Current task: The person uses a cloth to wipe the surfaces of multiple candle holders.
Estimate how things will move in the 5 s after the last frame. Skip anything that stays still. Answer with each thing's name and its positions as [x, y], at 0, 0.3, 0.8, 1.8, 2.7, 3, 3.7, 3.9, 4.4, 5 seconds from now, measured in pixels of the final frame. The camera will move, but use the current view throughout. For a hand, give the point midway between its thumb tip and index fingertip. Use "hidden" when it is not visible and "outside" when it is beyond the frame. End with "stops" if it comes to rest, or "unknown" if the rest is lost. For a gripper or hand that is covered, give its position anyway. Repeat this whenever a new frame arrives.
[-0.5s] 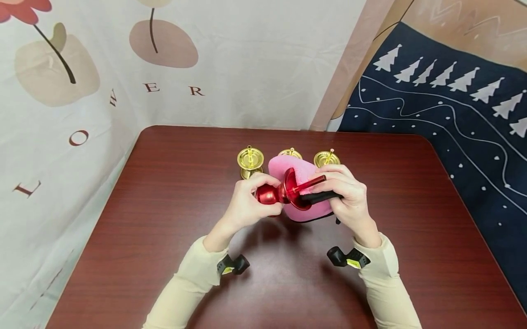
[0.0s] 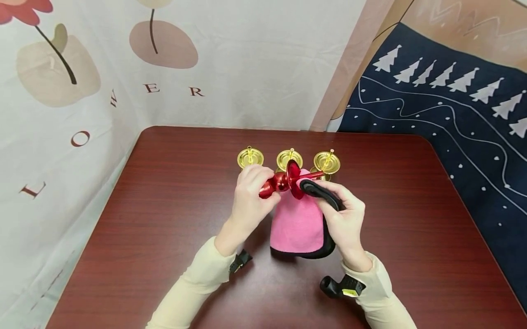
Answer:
red metal candle holder: [286, 182] [283, 179] [285, 174] [296, 170] [292, 161] [289, 162] [292, 164] [296, 167] [291, 164] [294, 169]
pink cloth with black trim: [301, 219] [303, 210] [291, 213] [296, 211] [299, 201] [299, 199] [302, 206] [292, 214] [298, 214] [304, 206]
right hand: [306, 189] [302, 188] [304, 179] [308, 176] [296, 181] [297, 184] [300, 184] [302, 181] [301, 185] [290, 190]

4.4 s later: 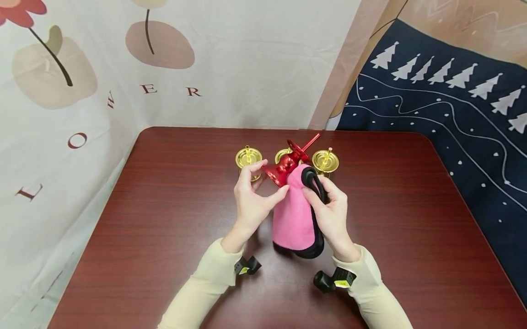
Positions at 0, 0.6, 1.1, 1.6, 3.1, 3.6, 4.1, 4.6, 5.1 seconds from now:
red metal candle holder: [288, 163] [291, 168] [300, 161] [288, 168] [271, 178] [250, 180] [214, 172] [205, 169] [205, 169]
pink cloth with black trim: [296, 213] [301, 205] [296, 208] [300, 203] [297, 212] [295, 211] [331, 209] [350, 212] [361, 215]
left hand: [270, 177] [270, 186] [274, 188] [268, 182] [263, 187] [247, 184] [210, 176] [199, 172] [198, 173]
right hand: [299, 184] [287, 189] [285, 181] [291, 190] [292, 188] [301, 190] [348, 188] [370, 190] [380, 192]

